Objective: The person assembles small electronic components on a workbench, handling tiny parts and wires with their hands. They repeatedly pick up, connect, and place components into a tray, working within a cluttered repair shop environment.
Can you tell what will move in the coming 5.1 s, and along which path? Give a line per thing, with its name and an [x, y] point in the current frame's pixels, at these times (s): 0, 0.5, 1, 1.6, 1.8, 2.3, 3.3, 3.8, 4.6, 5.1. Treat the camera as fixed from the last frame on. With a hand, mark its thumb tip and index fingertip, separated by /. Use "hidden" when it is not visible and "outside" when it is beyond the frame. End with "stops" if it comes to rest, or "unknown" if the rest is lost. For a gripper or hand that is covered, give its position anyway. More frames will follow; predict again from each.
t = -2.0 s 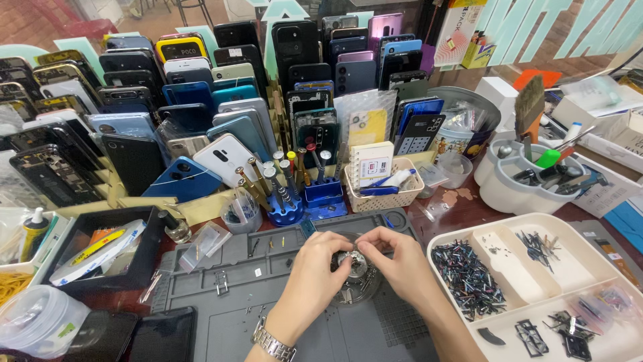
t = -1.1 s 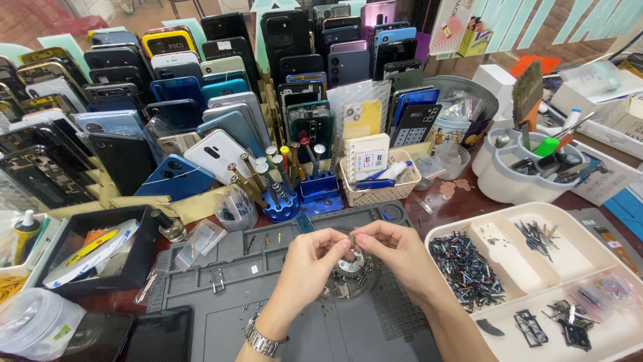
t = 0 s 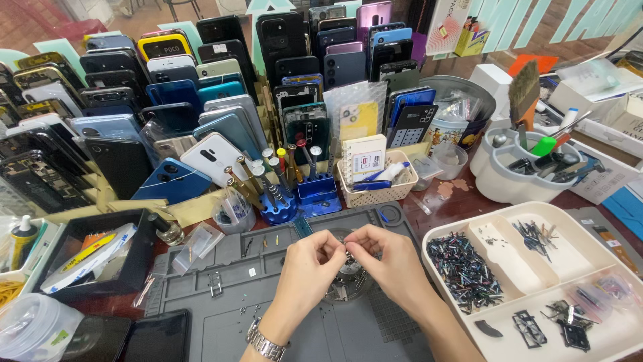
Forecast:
small clump of tiny metal parts: [346, 250] [350, 241] [347, 243] [349, 243] [351, 243] [452, 239] [500, 227] [502, 229] [511, 227] [505, 226]
left hand: [343, 250]/[339, 258] [344, 245]/[347, 250] [347, 247]/[347, 253] [344, 245]/[346, 251] [347, 242]/[352, 247] [448, 240]/[452, 244] [498, 231]/[493, 229] [498, 230]/[494, 233] [504, 223]/[503, 229] [498, 226]/[500, 228]
right hand: [351, 248]/[350, 243] [358, 236]/[352, 240] [353, 244]/[348, 244] [356, 237]/[350, 243] [356, 236]/[351, 245] [461, 234]/[451, 245] [508, 233]/[501, 224] [512, 225]/[506, 229] [522, 230]/[518, 224] [515, 228]/[508, 226]

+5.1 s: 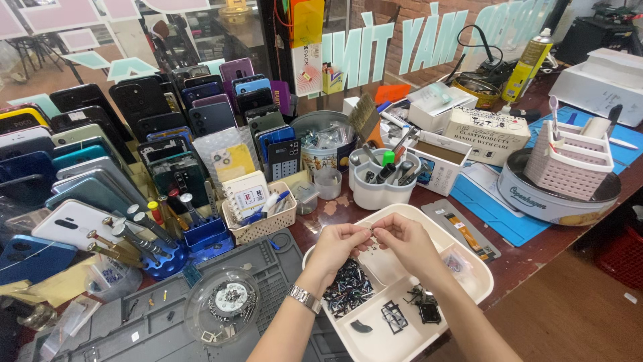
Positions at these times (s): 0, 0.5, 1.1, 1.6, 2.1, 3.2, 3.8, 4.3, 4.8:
right hand: [376, 232]/[373, 231] [378, 246]/[373, 241] [376, 234]/[377, 237] [383, 238]/[379, 231] [375, 232]/[375, 236] [383, 228]/[386, 234] [383, 228]/[380, 232] [384, 232]/[390, 239] [377, 232]/[376, 232]

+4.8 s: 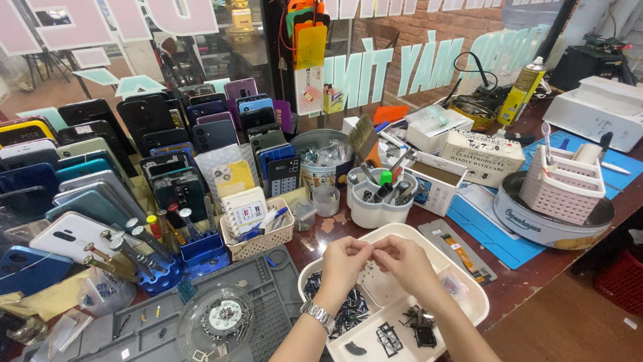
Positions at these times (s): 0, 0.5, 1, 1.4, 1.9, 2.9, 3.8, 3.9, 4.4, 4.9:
round magnet covered in tiny screws: [224, 316] [224, 316] [224, 316] [224, 316] [224, 316] [236, 315] [216, 303] [214, 306] [215, 303] [207, 306]
small clump of tiny metal parts: [373, 248] [373, 250] [379, 259] [377, 291] [359, 324] hidden hidden hidden hidden hidden
left hand: [371, 246]/[369, 250] [372, 249]/[371, 253] [375, 260]/[374, 264] [377, 291]/[372, 302] [357, 323]/[353, 325] [216, 343]/[217, 303] [190, 294]/[209, 291] [195, 297]/[212, 293] [203, 305]/[208, 301] [195, 303]/[196, 298]
right hand: [374, 252]/[373, 251] [383, 251]/[387, 255] [380, 262]/[378, 254] [390, 334]/[386, 329] [364, 340]/[369, 335] [241, 323]/[245, 305] [202, 300]/[202, 281] [193, 296]/[195, 286] [222, 264]/[223, 261] [196, 297]/[201, 291]

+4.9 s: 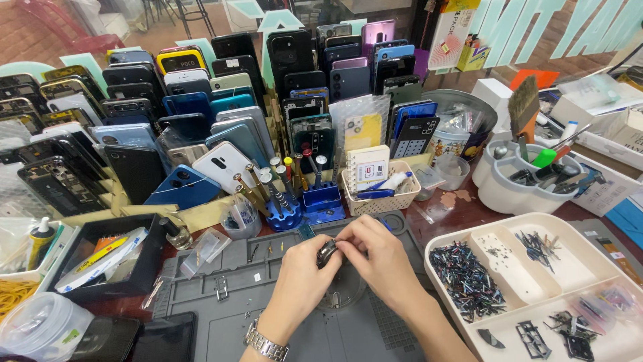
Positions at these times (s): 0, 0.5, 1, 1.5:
left hand: [339, 251]/[335, 246] [340, 258]/[333, 248] [345, 252]/[337, 248] [338, 252]/[332, 233]
right hand: [341, 246]/[345, 241] [337, 248]/[343, 244] [368, 217]/[366, 221] [361, 224]/[356, 223]

